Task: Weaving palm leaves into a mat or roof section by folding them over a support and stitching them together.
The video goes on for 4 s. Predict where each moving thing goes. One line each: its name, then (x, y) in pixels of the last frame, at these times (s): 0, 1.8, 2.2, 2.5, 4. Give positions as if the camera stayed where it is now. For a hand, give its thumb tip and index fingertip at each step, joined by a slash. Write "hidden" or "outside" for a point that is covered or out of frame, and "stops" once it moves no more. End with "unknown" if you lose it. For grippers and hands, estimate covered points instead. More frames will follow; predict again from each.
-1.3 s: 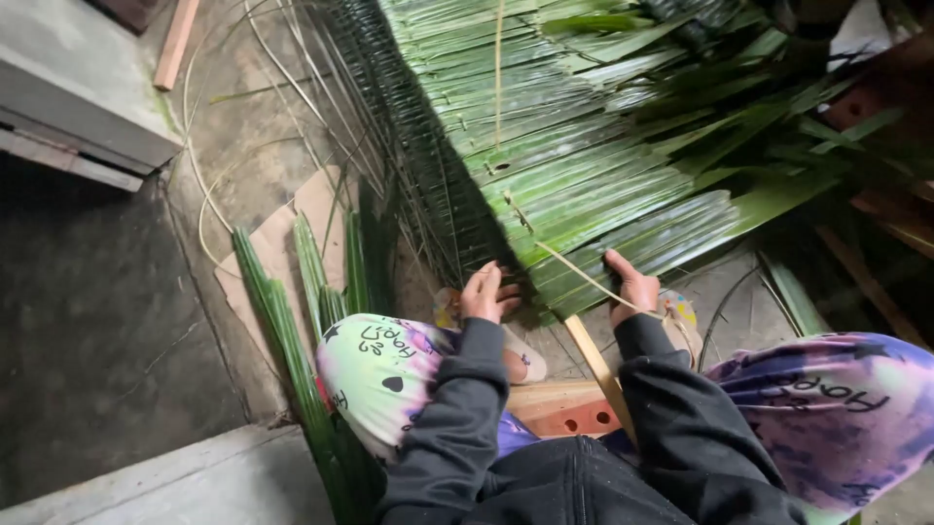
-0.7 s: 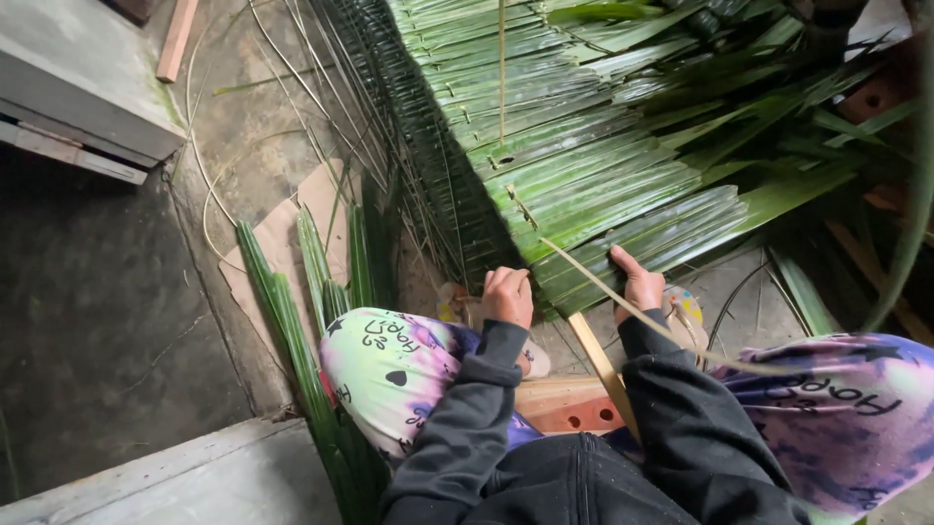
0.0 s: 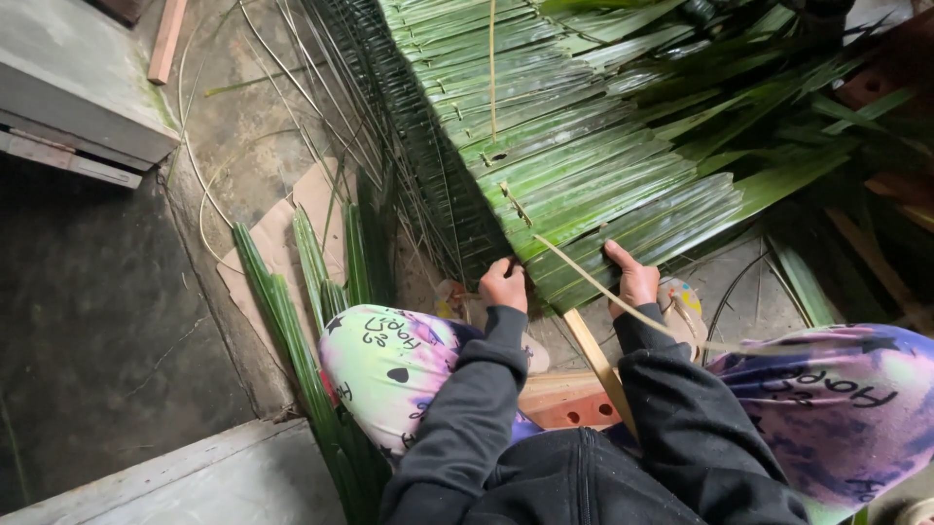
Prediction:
folded green palm leaf: (639, 236) (638, 254) (646, 271) (650, 279) (647, 265)
left hand: (518, 266)/(516, 259) (508, 266)/(532, 273) (545, 277)/(550, 282) (545, 278)/(550, 281) (536, 285)/(544, 296)
right hand: (603, 239)/(619, 245) (611, 245)/(628, 257) (621, 251)/(639, 274) (622, 255)/(641, 282) (618, 249)/(637, 272)

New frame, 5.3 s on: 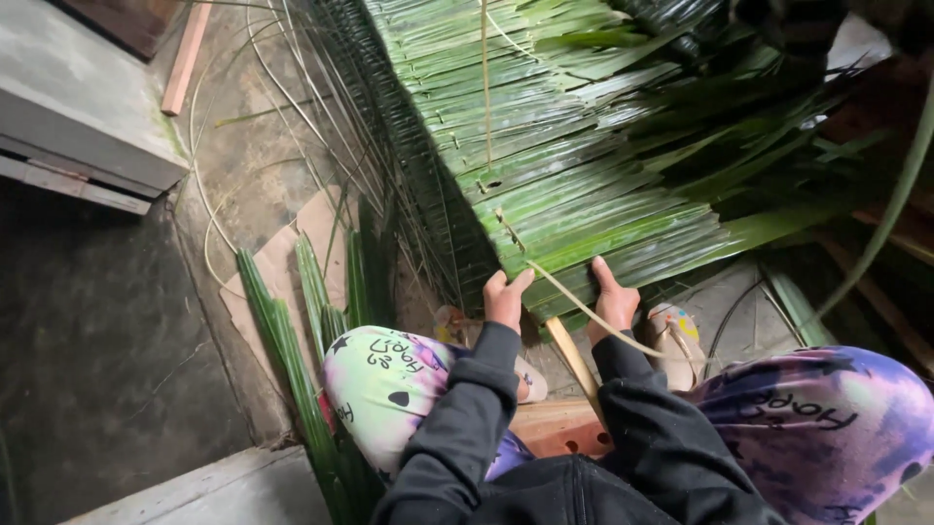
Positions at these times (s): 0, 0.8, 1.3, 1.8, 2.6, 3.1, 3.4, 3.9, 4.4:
stitched palm thatch panel on a wooden slat: (504, 131) (510, 134) (506, 130) (506, 130) (502, 118) (489, 111) (483, 104) (479, 108) (496, 108)
folded green palm leaf: (628, 260) (614, 258) (612, 257) (612, 257) (613, 255) (608, 244) (613, 232) (610, 233) (614, 241)
long thin pale stitching strip: (598, 321) (598, 321) (598, 321) (598, 321) (598, 321) (598, 321) (598, 321) (604, 275) (626, 281)
left hand: (534, 272)/(525, 272) (541, 265)/(529, 264) (549, 263)/(529, 262) (547, 263)/(528, 261) (545, 266)/(525, 259) (545, 251)/(525, 240) (540, 243)/(520, 235) (488, 176)/(472, 163) (497, 147)/(493, 148)
right hand: (599, 257)/(613, 267) (587, 249)/(602, 262) (582, 246)/(594, 260) (563, 259)/(569, 276) (560, 264)/(570, 278) (558, 248)/(568, 249) (560, 241)/(567, 246) (559, 239)/(566, 255) (559, 240)/(566, 259)

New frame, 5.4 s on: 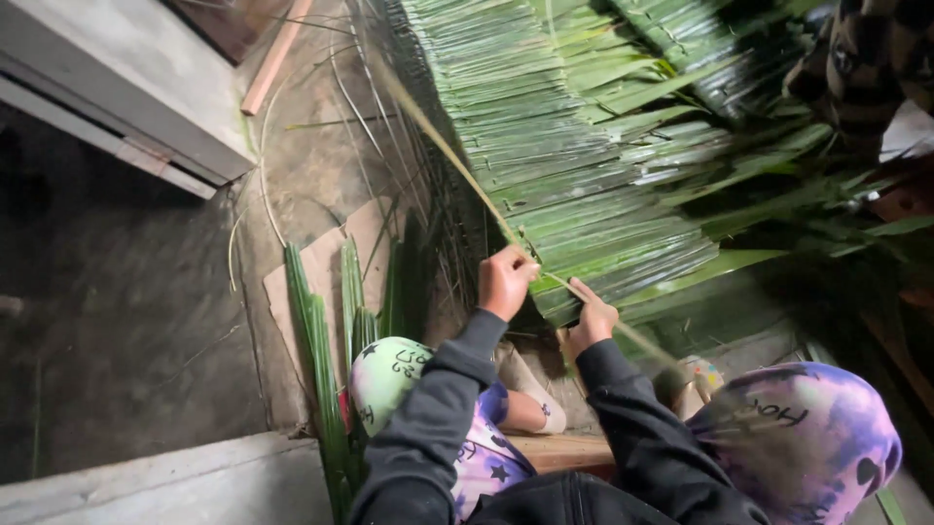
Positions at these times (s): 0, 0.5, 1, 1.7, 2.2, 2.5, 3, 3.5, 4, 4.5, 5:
long thin pale stitching strip: (562, 284) (569, 351) (568, 338) (570, 343) (596, 334) (588, 326) (586, 321) (581, 312) (564, 300) (569, 238) (443, 188)
left hand: (536, 268)/(533, 267) (554, 274)/(544, 274) (552, 276)/(545, 277) (557, 278)/(548, 275) (543, 318)/(547, 318) (532, 332)/(534, 322) (534, 322)/(540, 316) (548, 308)/(555, 300) (538, 294)/(532, 288) (544, 253)/(545, 267) (253, 47)/(218, 18)

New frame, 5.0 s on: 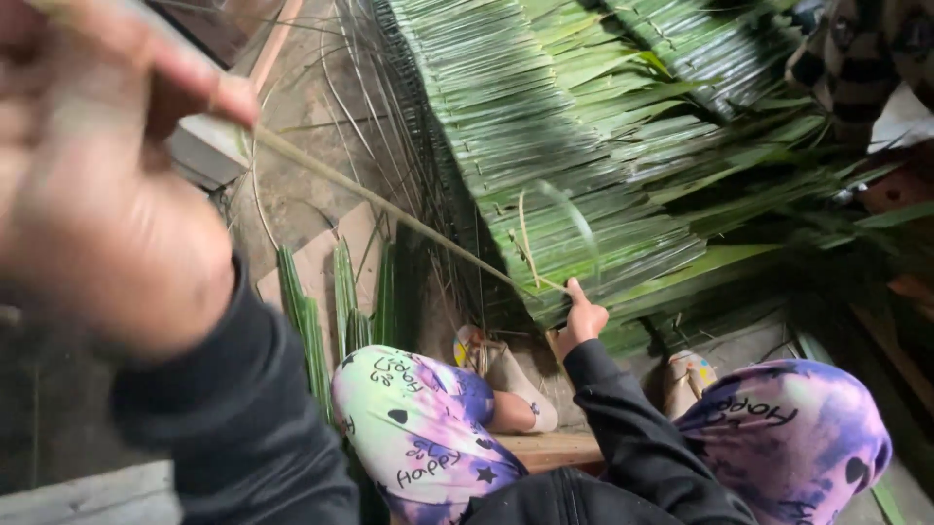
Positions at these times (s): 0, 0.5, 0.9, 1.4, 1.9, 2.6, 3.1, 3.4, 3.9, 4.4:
stitched palm thatch panel on a wooden slat: (518, 146) (499, 132) (508, 138) (503, 146) (503, 144) (508, 146) (507, 149) (512, 153) (512, 151) (526, 137)
folded green palm leaf: (613, 274) (613, 268) (613, 271) (609, 272) (611, 270) (610, 272) (609, 270) (609, 275) (612, 275) (632, 264)
long thin pale stitching strip: (409, 222) (526, 253) (529, 263) (534, 273) (534, 275) (523, 282) (537, 297) (565, 339) (548, 316) (498, 273)
left hand: (185, 97)/(139, 73) (482, 176)/(486, 185) (523, 232)/(523, 231) (552, 298)/(541, 307) (564, 319)/(559, 306) (563, 319)/(563, 320) (578, 312)/(585, 309) (671, 403)/(651, 418) (617, 375)/(614, 353) (539, 229)/(522, 220)
right hand: (575, 284)/(567, 291) (560, 267)/(569, 286) (559, 268)/(564, 291) (563, 273)/(563, 292) (566, 286)/(560, 297) (570, 286)/(568, 289) (569, 282)/(566, 292) (572, 278)/(568, 286) (569, 278)/(566, 287) (574, 269)/(576, 290)

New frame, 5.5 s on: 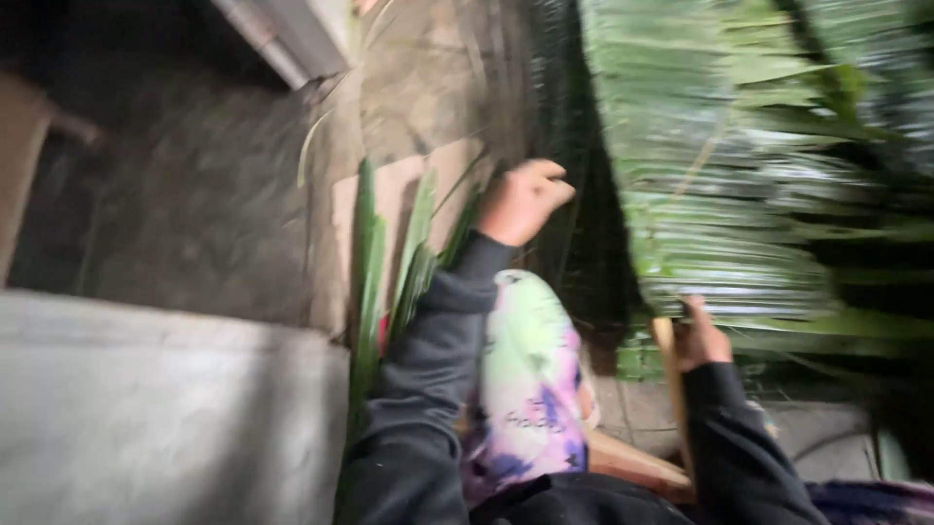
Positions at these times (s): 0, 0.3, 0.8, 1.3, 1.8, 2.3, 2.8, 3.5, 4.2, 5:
stitched palm thatch panel on a wooden slat: (686, 160) (673, 186) stops
long bright green palm leaf: hidden hidden (402, 309) (401, 282) (393, 254) (465, 265) (374, 269) (404, 255) (382, 272) (449, 279)
long green palm leaf with brown blemish: hidden hidden hidden hidden (405, 232) (489, 257) (469, 285) (492, 270) (469, 287) (469, 290)
left hand: (563, 201)/(557, 186) (383, 284)/(373, 278) (416, 370)/(409, 368) (390, 299)/(377, 291) (383, 181)/(365, 176) (447, 289)/(424, 241) (387, 313)/(362, 295) (385, 309)/(371, 324) (381, 317)/(368, 334) (427, 342)/(407, 350)
right hand: (691, 296)/(673, 308) (689, 357)/(698, 351) (561, 400)/(516, 373) (559, 385)/(520, 369) (482, 316)/(469, 285) (463, 284)/(469, 281) (462, 279)/(465, 278) (487, 282)/(481, 263) (466, 280)/(470, 271) (467, 280)/(469, 273)

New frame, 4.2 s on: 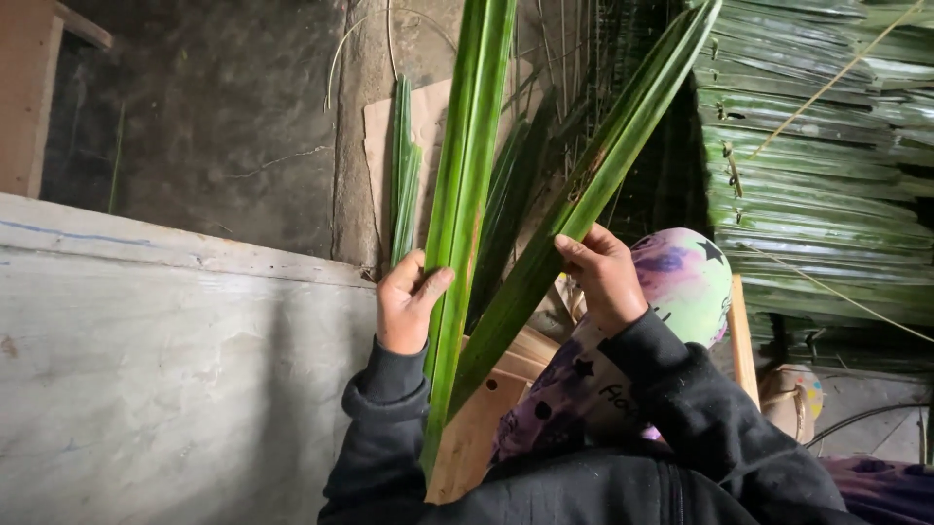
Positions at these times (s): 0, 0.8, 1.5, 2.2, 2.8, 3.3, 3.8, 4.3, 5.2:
long bright green palm leaf: (460, 219) (528, 234) (527, 229) (530, 227) (542, 228) (627, 352) (690, 330) (657, 320) (649, 316)
long green palm leaf with brown blemish: (555, 245) (557, 249) (554, 246) (559, 243) (569, 240) (642, 369) (699, 363) (668, 342) (661, 338)
left hand: (462, 268)/(445, 285) (504, 300)/(480, 306) (498, 300)/(481, 305) (502, 301)/(489, 284) (507, 306)/(493, 286) (530, 290)/(544, 294) (678, 342)/(688, 311) (649, 324)/(656, 302) (651, 322)/(662, 297)
right hand: (553, 237)/(557, 227) (556, 237)/(558, 229) (553, 242)/(555, 231) (545, 246)/(554, 230) (542, 252)/(555, 237) (647, 367)/(624, 353) (755, 355)/(771, 386) (718, 330)/(734, 351) (707, 323)/(710, 336)

